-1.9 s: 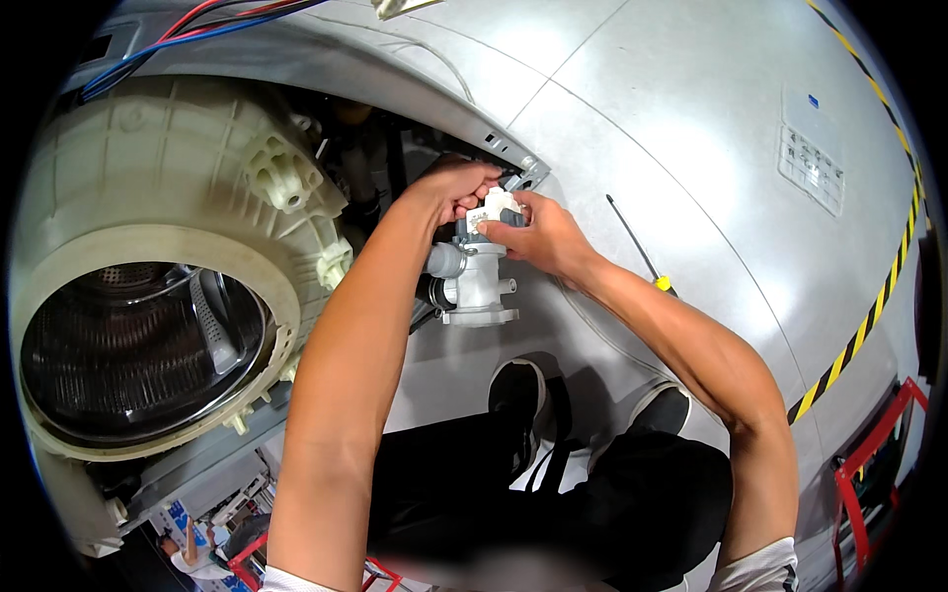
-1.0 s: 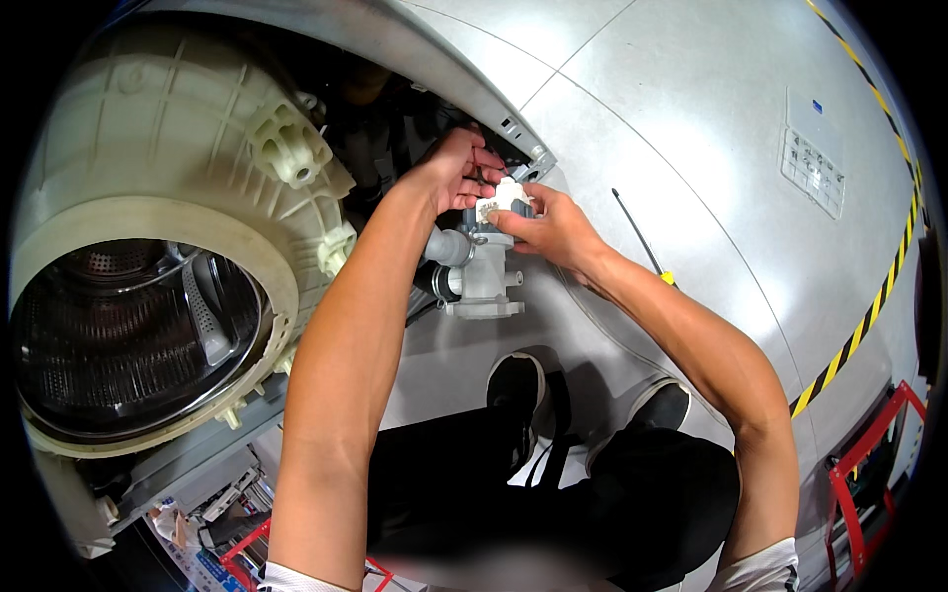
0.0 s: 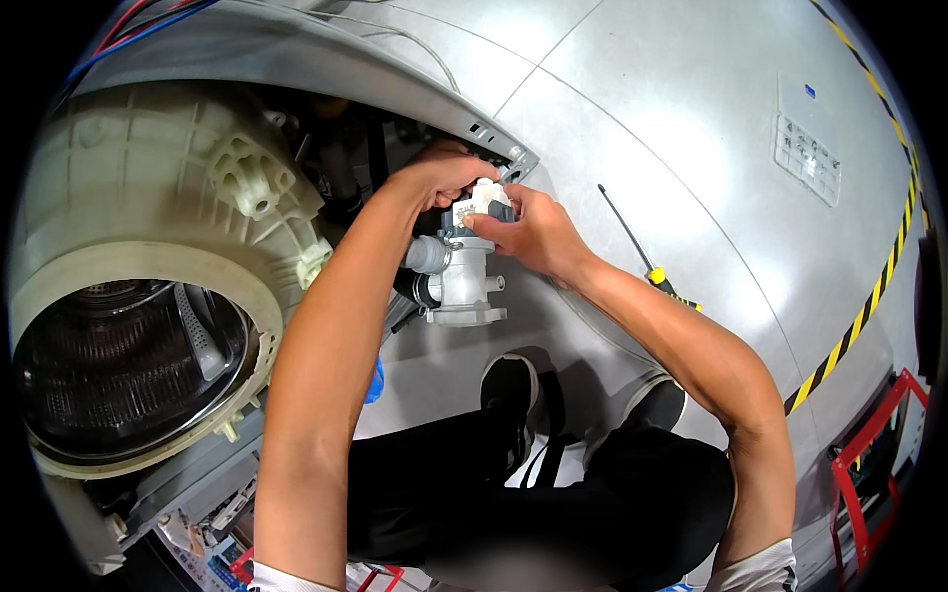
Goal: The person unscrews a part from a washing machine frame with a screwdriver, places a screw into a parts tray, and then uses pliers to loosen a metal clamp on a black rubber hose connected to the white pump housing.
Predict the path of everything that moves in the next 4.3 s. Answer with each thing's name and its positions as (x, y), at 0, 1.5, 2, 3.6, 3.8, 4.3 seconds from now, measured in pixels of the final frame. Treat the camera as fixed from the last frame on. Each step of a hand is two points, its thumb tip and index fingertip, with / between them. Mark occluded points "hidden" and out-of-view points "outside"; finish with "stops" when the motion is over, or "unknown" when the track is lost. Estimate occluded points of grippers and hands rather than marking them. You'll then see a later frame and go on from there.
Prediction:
left hand: (498, 174)/(471, 181) (471, 194)/(473, 186) (476, 195)/(479, 189) (460, 200)/(479, 190) (464, 201)/(481, 189) (469, 192)/(468, 178)

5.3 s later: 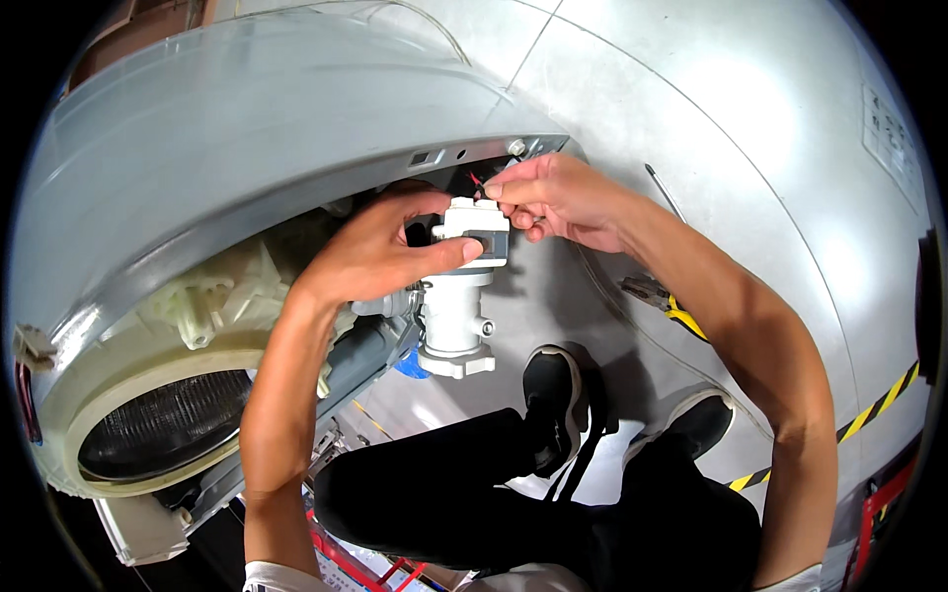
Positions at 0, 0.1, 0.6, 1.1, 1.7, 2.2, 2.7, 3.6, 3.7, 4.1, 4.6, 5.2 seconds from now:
white drain pump housing: (459, 287) (453, 291) (453, 294) (459, 291) (460, 288) (463, 286) (464, 289) (490, 265) (496, 267) (490, 265) (468, 291) (484, 280)
red and black pump wires: (478, 186) (475, 189) (474, 192) (481, 188) (481, 185) (481, 182) (484, 186) hidden hidden hidden (496, 181) (495, 201)
left hand: (475, 254)/(452, 215) (470, 259)/(457, 216) (468, 268)/(466, 227) (479, 262)/(467, 225) (480, 255)/(460, 221) (468, 250)/(449, 225) (477, 257)/(467, 224) (530, 229)/(486, 206) (527, 227)/(491, 204) (529, 231)/(495, 208) (497, 251)/(479, 213) (521, 258)/(472, 228)
right hand: (487, 193)/(488, 205) (481, 196)/(479, 206) (480, 198)/(488, 208) (492, 199)/(486, 207) (493, 198)/(508, 209) (493, 194)/(500, 199) (498, 208)/(499, 200) (533, 161)/(539, 171) (553, 150)/(566, 161) (642, 147)/(641, 129) (537, 185)/(494, 176) (522, 204)/(487, 203)

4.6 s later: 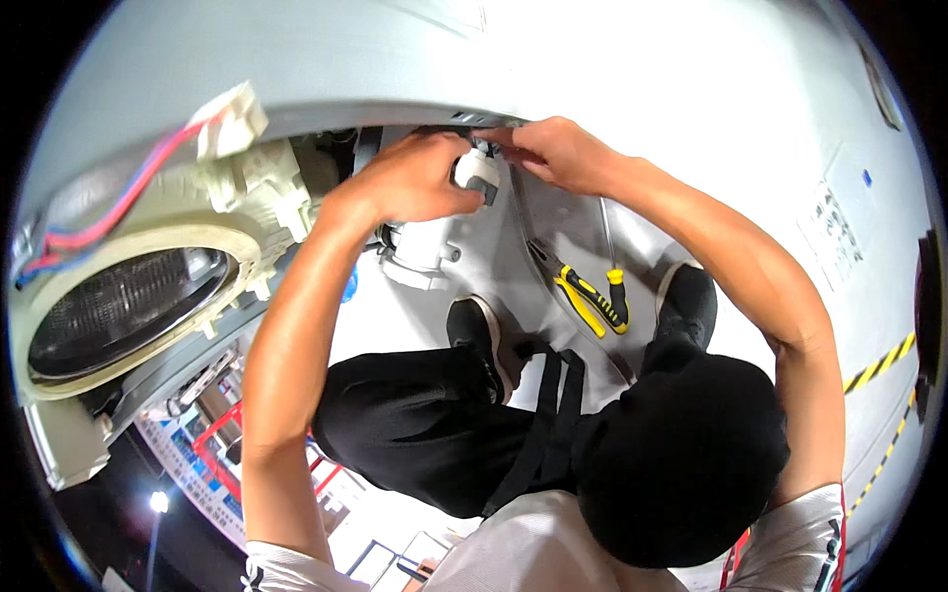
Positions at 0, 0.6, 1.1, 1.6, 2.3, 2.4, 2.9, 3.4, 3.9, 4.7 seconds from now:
white drain pump housing: (438, 225) (453, 220) (458, 223) (458, 227) (452, 224) (450, 227) (446, 227) (437, 231) (427, 237) (439, 227)
red and black pump wires: (483, 145) (479, 161) hidden hidden hidden hidden (498, 158) (486, 160) (471, 163) (476, 156)
left hand: (473, 200)/(464, 166) (486, 211)/(455, 176) (488, 216)/(459, 178) (489, 219)/(462, 178) (483, 217)/(449, 177) (482, 217)/(447, 178) (480, 223)/(446, 176) (472, 222)/(445, 169) (454, 235)/(428, 176) (470, 219)/(450, 167)
right hand: (514, 159)/(483, 141) (500, 170)/(472, 160) (502, 168)/(492, 171) (503, 167)/(499, 169) (497, 180)/(480, 163) (494, 177)/(479, 160) (505, 167)/(500, 160) (493, 157)/(487, 156) (487, 147)/(481, 157) (474, 156)/(468, 164)

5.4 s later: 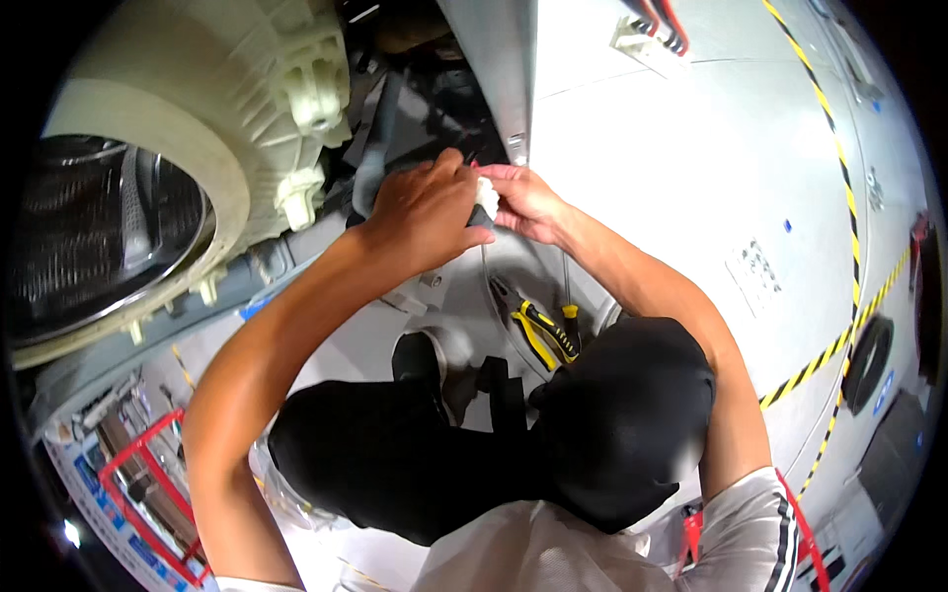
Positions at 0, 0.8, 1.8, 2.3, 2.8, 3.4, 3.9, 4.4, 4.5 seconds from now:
white drain pump housing: (449, 249) (458, 250) (414, 237) (415, 240) (421, 242) (421, 241) (423, 240) (428, 234) (429, 234)
left hand: (485, 236)/(468, 189) (495, 234)/(476, 184) (462, 227)/(447, 181) (459, 229)/(444, 178) (465, 233)/(449, 187) (462, 232)/(444, 183) (464, 230)/(452, 183) (457, 228)/(456, 177) (457, 223)/(459, 173)
right hand: (484, 174)/(475, 177) (491, 169)/(476, 169) (475, 171)/(460, 159) (461, 175)/(451, 155) (452, 165)/(447, 159) (464, 189)/(446, 177) (467, 216)/(458, 193) (482, 198)/(464, 197) (492, 193)/(463, 206)

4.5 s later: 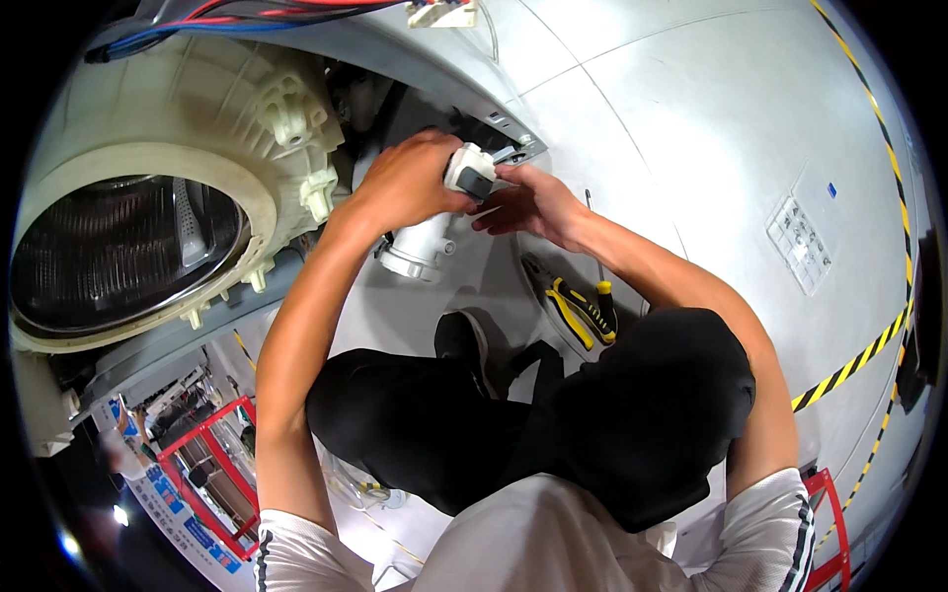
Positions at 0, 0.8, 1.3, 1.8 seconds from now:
white drain pump housing: (438, 216) (478, 216) (480, 209) (493, 210)
left hand: (462, 204)/(462, 158) (402, 286)/(402, 264) (447, 229)/(428, 196) (472, 220)/(450, 186)
right hand: (496, 173)/(474, 188) (497, 172)/(502, 188) (504, 166)/(508, 180) (517, 161)/(524, 173)

